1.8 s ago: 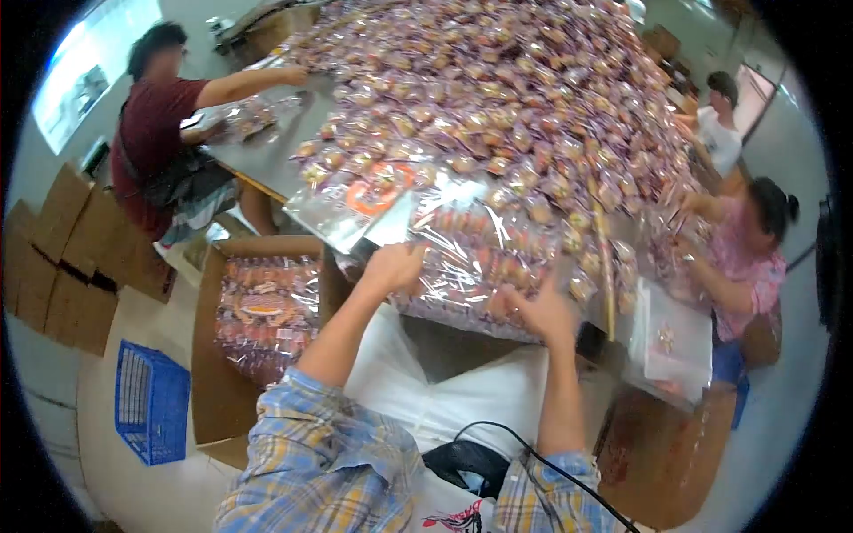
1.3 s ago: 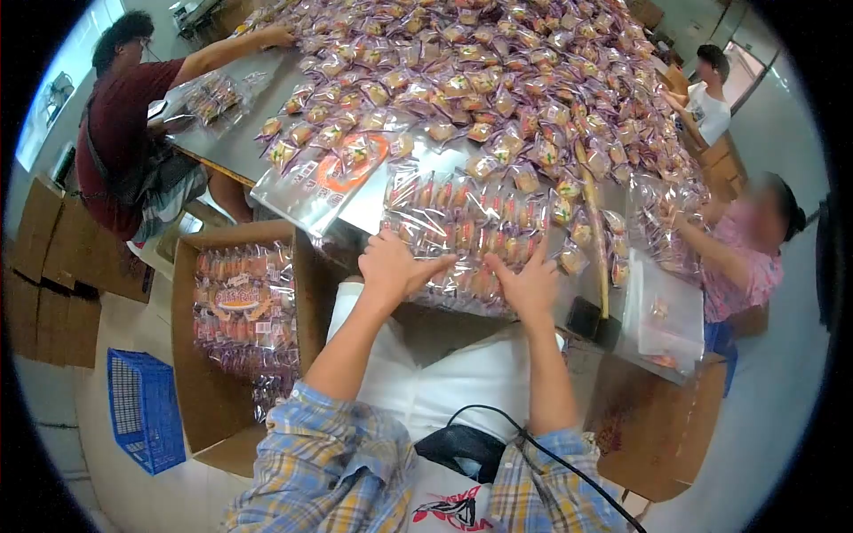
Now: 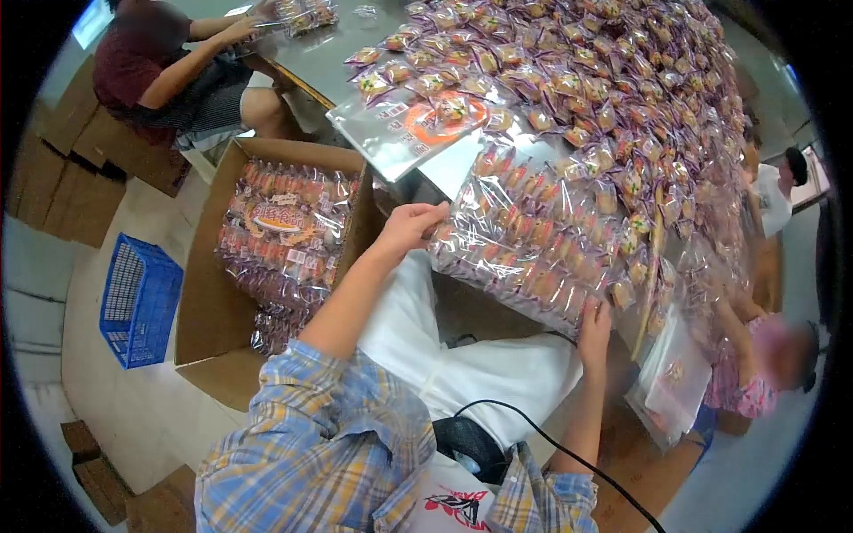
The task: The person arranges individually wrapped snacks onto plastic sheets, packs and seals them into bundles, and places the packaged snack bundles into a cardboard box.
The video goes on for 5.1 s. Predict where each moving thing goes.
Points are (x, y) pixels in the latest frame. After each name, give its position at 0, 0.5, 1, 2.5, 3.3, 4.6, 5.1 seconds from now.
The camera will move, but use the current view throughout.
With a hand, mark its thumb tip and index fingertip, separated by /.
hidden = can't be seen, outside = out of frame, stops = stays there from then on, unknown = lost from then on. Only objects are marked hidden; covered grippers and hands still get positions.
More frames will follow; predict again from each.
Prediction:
clear bag filled with snacks: (525, 243) (527, 244) (527, 241) (526, 242) (520, 261) (483, 328) (455, 282)
left hand: (444, 208)/(449, 217) (451, 212)/(447, 220) (451, 218)/(447, 231) (531, 257)/(464, 186) (466, 241)/(453, 205) (409, 295)/(456, 303) (332, 353)/(346, 318)
right hand: (592, 297)/(592, 296) (588, 298)/(593, 296) (606, 296)/(590, 320) (570, 280)/(622, 278) (580, 320)/(597, 307) (530, 369)/(526, 326) (508, 315)/(526, 261)

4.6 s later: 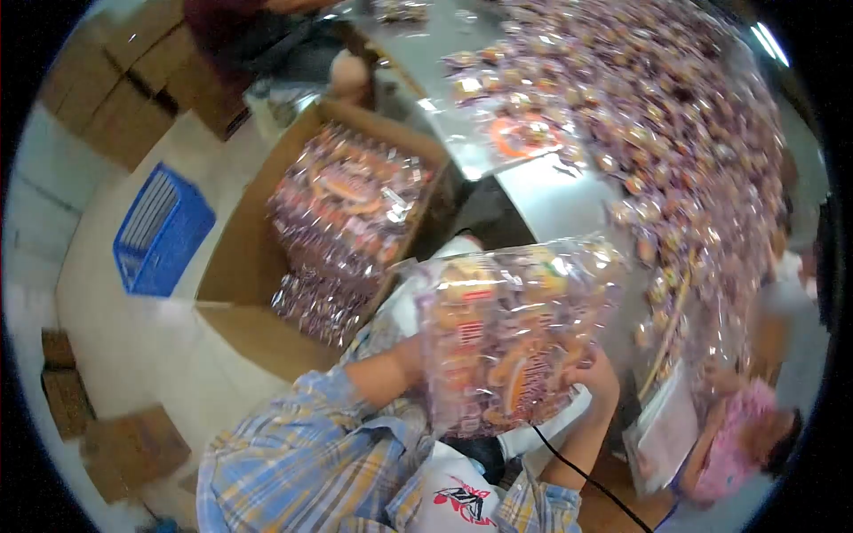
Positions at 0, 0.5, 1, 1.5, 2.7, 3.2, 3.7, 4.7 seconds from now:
clear bag filled with snacks: (513, 340) (491, 290) (455, 273) (339, 188) (356, 174) stops
left hand: (468, 288)/(504, 306) (387, 324)/(403, 295) (403, 318)/(396, 291) (307, 210)/(319, 204) (335, 158)/(320, 135) (334, 247)/(343, 253) (329, 261)/(338, 258) (321, 225)/(288, 212)
right hand: (560, 381)/(560, 343) (558, 325)/(577, 283) (508, 250)/(507, 246) (543, 232)/(539, 228) (570, 268)/(569, 263) (565, 485)/(568, 483) (541, 457)/(540, 471) (569, 324)/(594, 290)

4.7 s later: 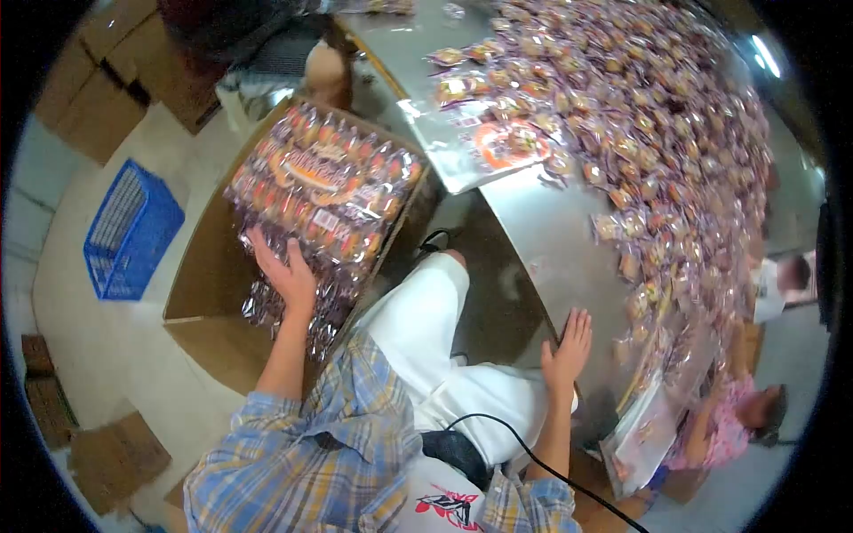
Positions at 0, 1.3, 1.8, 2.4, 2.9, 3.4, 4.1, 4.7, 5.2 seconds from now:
stack of printed plastic bags: (482, 144) (482, 144) (483, 135) (486, 153) (488, 152) (476, 147) (496, 156) (476, 151) (486, 144)
clear printed plastic bag: hidden hidden hidden hidden hidden (493, 145) (508, 153) (510, 131) (551, 122)
left hand: (290, 241)/(255, 227) (374, 186)/(368, 171) (487, 174)/(482, 147) (478, 141)/(466, 128) (466, 118)/(456, 98) (472, 90)/(475, 66) (504, 127)/(503, 101) (465, 203)/(468, 178) (469, 196)/(460, 173)
right hand: (549, 341)/(576, 309) (554, 336)/(579, 314) (579, 329)/(581, 326) (585, 325)/(584, 322) (556, 256)/(562, 243) (519, 149)/(538, 146) (517, 175)/(518, 175) (559, 128)/(558, 127) (625, 107)/(623, 108)

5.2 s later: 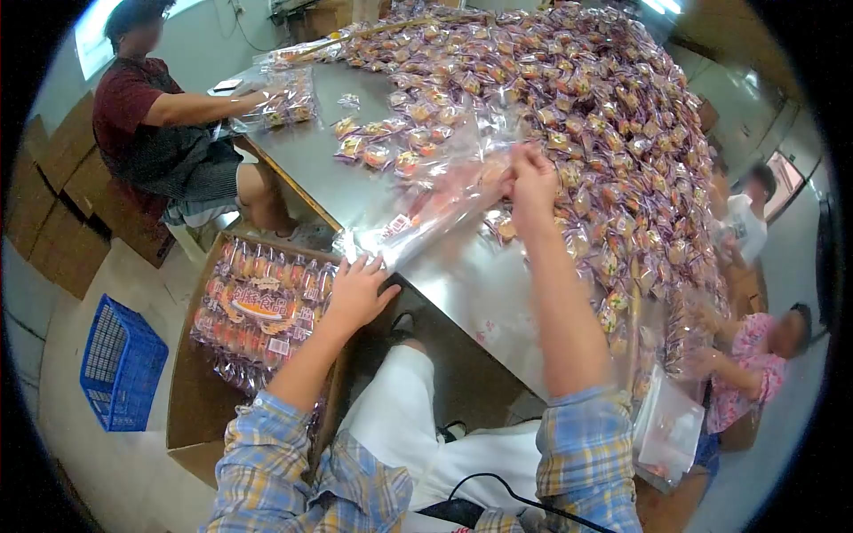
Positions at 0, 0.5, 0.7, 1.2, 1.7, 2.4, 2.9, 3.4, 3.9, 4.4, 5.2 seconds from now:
stack of printed plastic bags: (400, 233) (432, 255) (433, 253) (421, 251) (428, 252) stops
clear printed plastic bag: (446, 193) (587, 241) (567, 299) (542, 337) (547, 357) (541, 387) (540, 386) (541, 389) (540, 400) (579, 396) (541, 345)
left hand: (395, 289)/(382, 270) (406, 307)/(397, 261) (440, 321)/(402, 271) (393, 269)/(371, 256) (470, 375)/(462, 362) (461, 386)/(461, 372) (453, 386)/(447, 374) (471, 405)/(473, 402) (497, 427)/(493, 433) (486, 434)/(485, 409) (554, 395)/(566, 356)
right hand: (509, 148)/(509, 149) (671, 231)/(673, 224) (639, 351)/(641, 341) (590, 407)/(594, 403) (559, 449)/(559, 440) (575, 469)/(577, 467) (596, 472)/(593, 471) (534, 439)/(557, 416) (519, 439)/(530, 427) (640, 419)/(647, 413) (531, 423)/(530, 408)

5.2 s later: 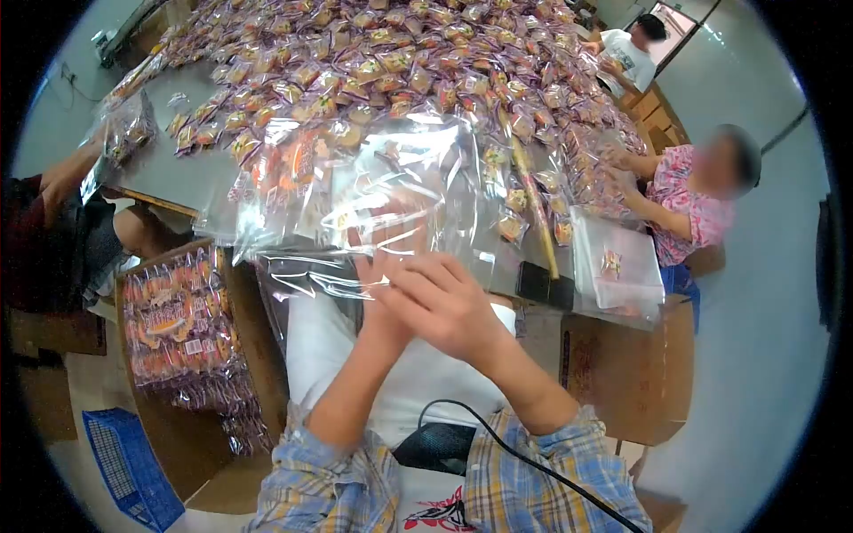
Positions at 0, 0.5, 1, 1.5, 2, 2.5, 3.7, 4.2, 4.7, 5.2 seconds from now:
clear printed plastic bag: (386, 220) (389, 229) (410, 215) (402, 219) (397, 210) (389, 224) (381, 227) (387, 251) (378, 229) (381, 221)
purple-wrapped snack cake: (494, 180) (494, 180) (494, 180) (494, 180) (494, 180) (494, 180) (494, 180) (494, 180) (494, 180) (469, 159)
left hand: (433, 267)/(423, 221) (413, 250)/(405, 216) (420, 211)/(393, 167) (389, 212)/(365, 162) (395, 235)/(350, 169) (391, 230)/(386, 220) (384, 215)/(357, 179) (420, 262)/(385, 216) (433, 239)/(401, 198) (434, 230)/(422, 208)
right hand: (402, 305)/(384, 287) (412, 259)/(404, 247) (408, 281)/(408, 258) (449, 200)/(457, 182) (440, 180)/(448, 153) (405, 196)/(404, 168) (398, 194)/(406, 152) (528, 249)/(520, 223) (470, 202)/(492, 164) (452, 170)/(485, 136)

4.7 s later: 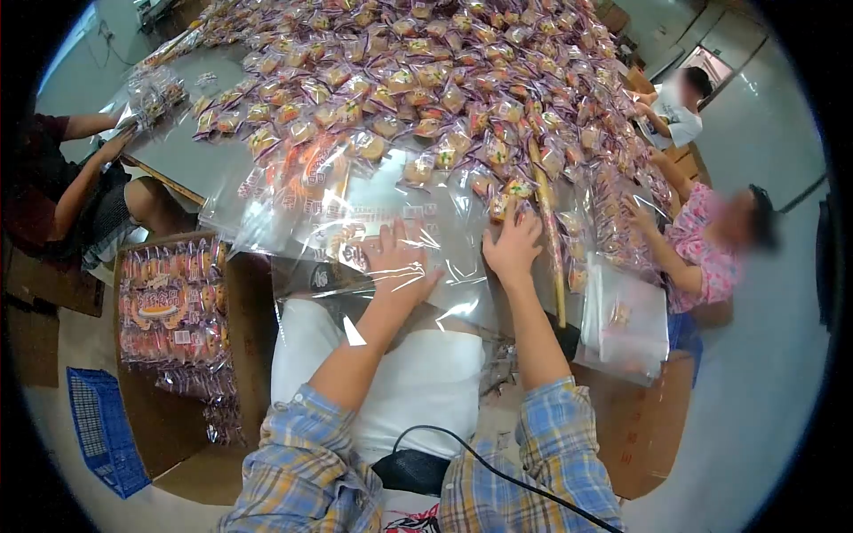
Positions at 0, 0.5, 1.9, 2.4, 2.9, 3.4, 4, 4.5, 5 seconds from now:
clear printed plastic bag: (386, 251) (390, 242) (389, 242) (382, 245) (383, 244) (379, 246) (377, 249) (377, 249) (368, 250)
purple-wrapped snack cake: hidden hidden (503, 230) (477, 222) (473, 215) (462, 224) (462, 229) (473, 232) (500, 221)
purple-wrapped snack cake: (503, 205) (492, 190) (522, 210) (507, 208) (506, 203) (505, 205) (478, 185) (484, 206) (517, 210)
left hand: (441, 269)/(415, 222) (444, 260)/(435, 235) (442, 269)/(436, 239) (440, 275)/(432, 241) (441, 273)/(433, 242) (442, 270)/(431, 242) (439, 275)/(432, 243) (440, 275)/(434, 247) (396, 332)/(413, 328)
right hand: (486, 235)/(516, 199) (473, 198)/(512, 167) (523, 225)/(532, 201) (489, 241)/(498, 208) (485, 238)/(492, 212) (488, 234)/(496, 221) (469, 230)/(473, 203) (469, 250)/(479, 211) (493, 234)/(512, 214)

